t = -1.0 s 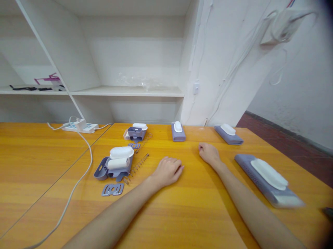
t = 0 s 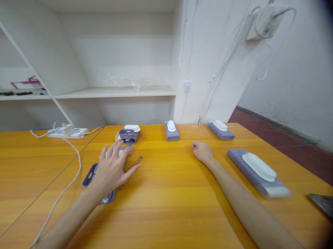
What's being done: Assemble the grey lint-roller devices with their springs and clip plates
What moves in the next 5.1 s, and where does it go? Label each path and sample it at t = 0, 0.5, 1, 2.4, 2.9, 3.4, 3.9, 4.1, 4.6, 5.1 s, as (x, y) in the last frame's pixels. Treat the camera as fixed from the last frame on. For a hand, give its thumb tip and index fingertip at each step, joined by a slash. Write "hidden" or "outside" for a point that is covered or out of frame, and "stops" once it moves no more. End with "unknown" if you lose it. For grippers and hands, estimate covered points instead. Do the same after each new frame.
white oval cover: (123, 152) (118, 159) (118, 158) (165, 157) (169, 156) (165, 154) (174, 148) stops
white lint roll: (111, 168) (112, 168) (111, 163) (161, 150) hidden hidden hidden hidden (164, 154) (164, 154)
long metal spring: (134, 166) (134, 166) (134, 166) (134, 166) (134, 166) (134, 166) (134, 166) (134, 166) (140, 174) (146, 183)
left hand: (138, 165)/(132, 149) (123, 171)/(123, 150) (120, 166)/(117, 154) (164, 156)/(163, 151) (168, 152)/(163, 150) (172, 163)/(162, 161) (181, 158)/(171, 151) (183, 158)/(176, 151) (147, 176)/(147, 171) (153, 185)/(144, 181)

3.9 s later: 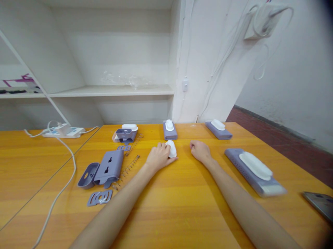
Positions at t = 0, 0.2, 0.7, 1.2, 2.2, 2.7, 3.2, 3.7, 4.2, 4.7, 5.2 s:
long metal spring: (127, 172) (127, 172) (135, 178) (142, 183) (150, 180) (150, 177) (141, 181) (144, 182) (143, 182) (140, 183) (148, 179)
left hand: (178, 158)/(168, 150) (180, 158)/(174, 151) (143, 176)/(144, 171) (150, 185)/(141, 181) (144, 181)/(151, 175) (144, 181)/(150, 173) (151, 188)/(162, 184) (165, 204)/(169, 186) (171, 211)/(168, 181) (159, 192)/(165, 180) (152, 178)/(148, 180)

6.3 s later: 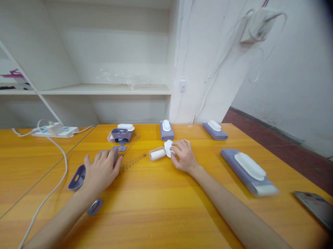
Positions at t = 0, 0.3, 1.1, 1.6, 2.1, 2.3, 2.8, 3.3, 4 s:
white oval cover: (169, 148) (168, 147) (168, 145) (169, 144) (177, 145) (180, 143) (180, 143) stops
grey roller housing with keyhole slots: (106, 163) (107, 161) (107, 151) (162, 168) (174, 160) (171, 158) (169, 156) stops
left hand: (120, 158)/(117, 154) (118, 156)/(113, 150) (115, 148)/(112, 139) (163, 174)/(168, 161) (179, 166)/(179, 159) (180, 160)/(178, 154) (179, 150)/(174, 147) (177, 148)/(172, 142) (156, 159)/(157, 149)
right hand: (172, 154)/(170, 151) (168, 158)/(164, 151) (169, 155)/(165, 153) (170, 153)/(165, 149) (183, 144)/(180, 141) (185, 144)/(182, 142) (185, 144)/(185, 143) (182, 146)/(182, 140) (182, 146)/(181, 139)

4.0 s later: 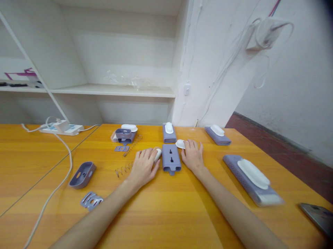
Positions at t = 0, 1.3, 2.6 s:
white lint roll: (158, 154) (184, 155) (186, 155)
clear plastic cap: hidden (169, 143) (153, 155)
left hand: (158, 161)/(160, 151) (166, 157)/(174, 151) (169, 174)/(170, 170)

